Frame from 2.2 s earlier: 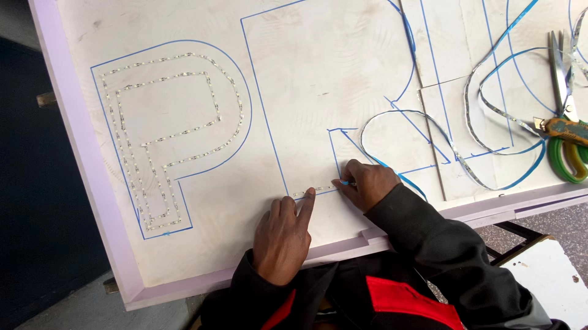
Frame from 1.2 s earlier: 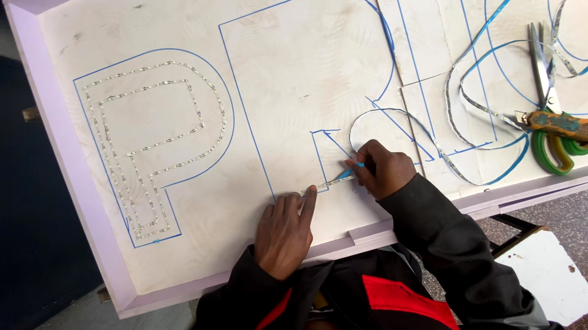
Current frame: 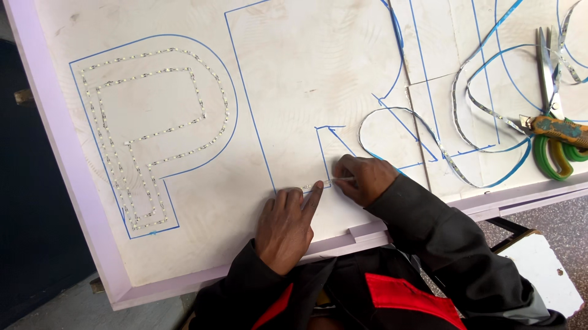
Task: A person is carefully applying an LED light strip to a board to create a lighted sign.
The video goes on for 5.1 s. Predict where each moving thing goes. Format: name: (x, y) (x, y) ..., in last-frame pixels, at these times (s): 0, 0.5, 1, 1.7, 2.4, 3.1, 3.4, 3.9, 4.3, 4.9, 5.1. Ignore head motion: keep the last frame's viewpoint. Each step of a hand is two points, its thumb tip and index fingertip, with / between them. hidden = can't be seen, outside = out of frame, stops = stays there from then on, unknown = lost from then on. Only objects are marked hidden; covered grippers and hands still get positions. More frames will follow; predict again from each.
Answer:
LED light strip with blue backing: (361, 131) (359, 132) (360, 128) (326, 166) (316, 161) (313, 154) (312, 150) (311, 144) (307, 136) (307, 129) (308, 126)
left hand: (304, 219)/(321, 185) (303, 219)/(321, 186) (304, 220)/(320, 188) (306, 212)/(321, 184) (310, 215)/(323, 188) (315, 218)/(325, 189) (313, 207)/(318, 175) (311, 204)/(317, 175) (310, 200)/(315, 176) (314, 202)/(320, 171) (315, 199)/(323, 168)
right hand: (338, 184)/(340, 176) (334, 173)/(333, 169) (321, 169)/(321, 165) (318, 165)/(318, 163) (313, 158)/(310, 150) (307, 141)/(305, 134) (309, 138)/(305, 133) (306, 137)/(307, 129) (302, 125)/(302, 117) (301, 118)/(304, 110) (311, 114)/(301, 106)

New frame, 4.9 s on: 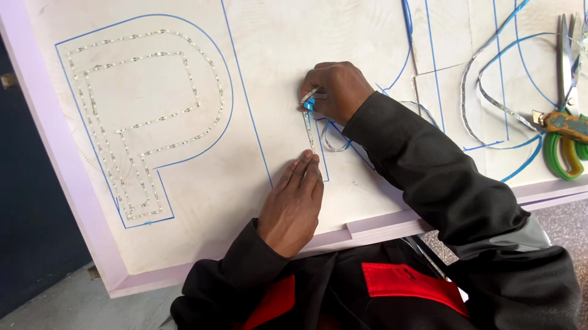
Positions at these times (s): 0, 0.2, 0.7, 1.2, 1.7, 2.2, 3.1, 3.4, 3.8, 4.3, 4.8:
LED light strip with blue backing: (308, 121) (308, 118) (310, 113) (308, 106) (305, 96) (306, 84) (300, 85) (313, 90) (327, 94) (303, 89) (304, 113)
left hand: (312, 198)/(320, 166) (313, 195)/(323, 163) (301, 181)/(318, 150) (302, 177)/(319, 149) (299, 181)/(317, 149) (299, 182)/(317, 149) (316, 166)/(315, 159) (309, 154)/(314, 154) (308, 152)/(316, 152) (302, 154)/(313, 143) (313, 169)/(319, 145)
right hand: (301, 109)/(305, 101) (312, 104)/(302, 96) (308, 104)/(303, 95) (299, 99)/(305, 88) (301, 80)/(306, 73) (299, 49)/(298, 55) (278, 60)/(281, 65) (312, 66)/(307, 63) (348, 56)/(338, 57) (334, 108)/(322, 69) (303, 118)/(308, 105)

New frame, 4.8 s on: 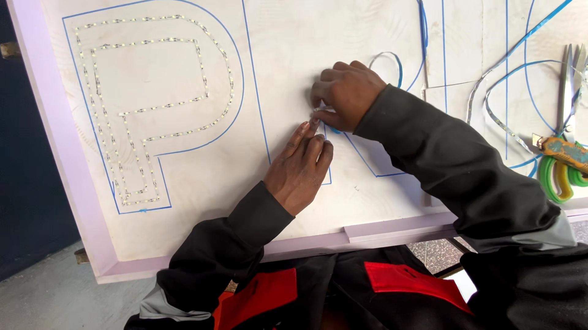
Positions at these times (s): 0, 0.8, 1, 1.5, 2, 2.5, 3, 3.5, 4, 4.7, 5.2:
LED light strip with blue backing: (315, 112) (319, 103) (320, 100) (326, 95) (324, 106) (326, 107) (327, 108) (330, 109) (343, 105) (349, 105) (361, 102)
left hand: (319, 169)/(328, 146) (318, 169)/(328, 146) (313, 156)/(326, 145) (316, 155)/(327, 145) (314, 164)/(327, 131) (309, 162)/(324, 131) (302, 153)/(326, 112) (297, 152)/(327, 111) (296, 145)/(325, 110) (308, 146)/(337, 107) (306, 144)/(337, 108)
right hand: (314, 117)/(321, 105) (326, 111)/(321, 97) (334, 90)/(335, 85) (347, 82)/(333, 83) (326, 96)/(329, 98) (330, 102)/(336, 104) (337, 103)/(343, 100) (336, 107)/(350, 107) (356, 107)/(365, 102) (354, 108)/(368, 107) (380, 102)/(392, 109)

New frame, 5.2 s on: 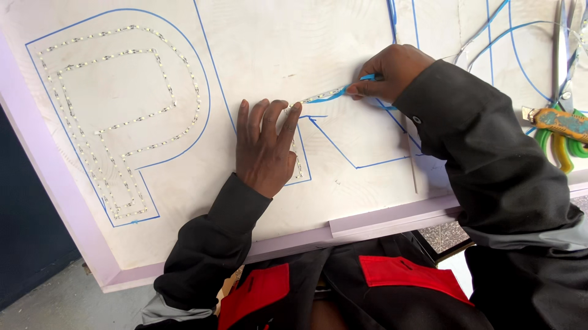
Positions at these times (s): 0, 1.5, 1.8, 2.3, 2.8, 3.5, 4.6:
LED light strip with blue backing: (326, 94) (331, 92) (312, 100) (307, 100) (307, 101) stops
left hand: (275, 145)/(297, 107) (280, 141)/(299, 109) (278, 143)/(299, 107) (272, 141)/(298, 104) (275, 136)/(297, 105) (286, 133)/(304, 103) (283, 134)/(307, 100)
right hand: (348, 91)/(362, 97) (358, 115)/(349, 83) (321, 103)/(325, 92) (317, 98)/(322, 97) (319, 97)/(326, 97) (321, 101)/(326, 109) (315, 102)/(319, 117)

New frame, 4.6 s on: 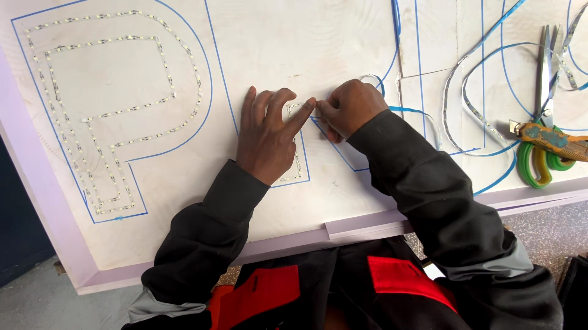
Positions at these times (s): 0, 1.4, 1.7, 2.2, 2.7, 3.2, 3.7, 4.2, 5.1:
LED light strip with blue backing: (316, 105) (321, 116) (321, 117) (329, 121) (333, 130) (335, 131) (338, 136) (344, 145) (359, 161)
left hand: (285, 134)/(313, 101) (290, 134)/(319, 102) (293, 131)/(321, 104) (300, 140)/(328, 114) (296, 134)/(327, 111) (303, 139)/(331, 113) (300, 150)/(334, 124) (304, 153)/(338, 129) (321, 166)/(354, 147)
right hand: (321, 104)/(324, 119) (326, 120)/(322, 144) (324, 117)/(324, 141) (329, 126)/(327, 151) (341, 145)/(343, 169) (344, 145)/(346, 170) (344, 146)/(349, 173) (352, 155)/(359, 181) (370, 174)/(377, 201)

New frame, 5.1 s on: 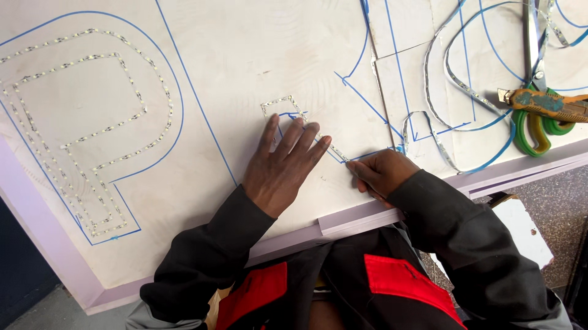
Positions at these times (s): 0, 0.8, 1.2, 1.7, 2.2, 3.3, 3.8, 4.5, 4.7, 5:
LED light strip with blue backing: (339, 153) (355, 166) (352, 165) (352, 163) (349, 160) (348, 158) (343, 155) stops
left hand: (302, 163)/(331, 141) (304, 175)/(340, 151) (304, 176)/(339, 152) (304, 175)/(338, 153) (306, 173)/(340, 150) (303, 176)/(339, 152) (301, 176)/(338, 154) (304, 178)/(339, 159) stops
right hand: (352, 166)/(363, 192) (371, 178)/(375, 183) (361, 163)/(354, 156) (372, 165)/(366, 143) (352, 161)/(355, 157) (357, 161)/(359, 159) (353, 155)/(354, 153) stops

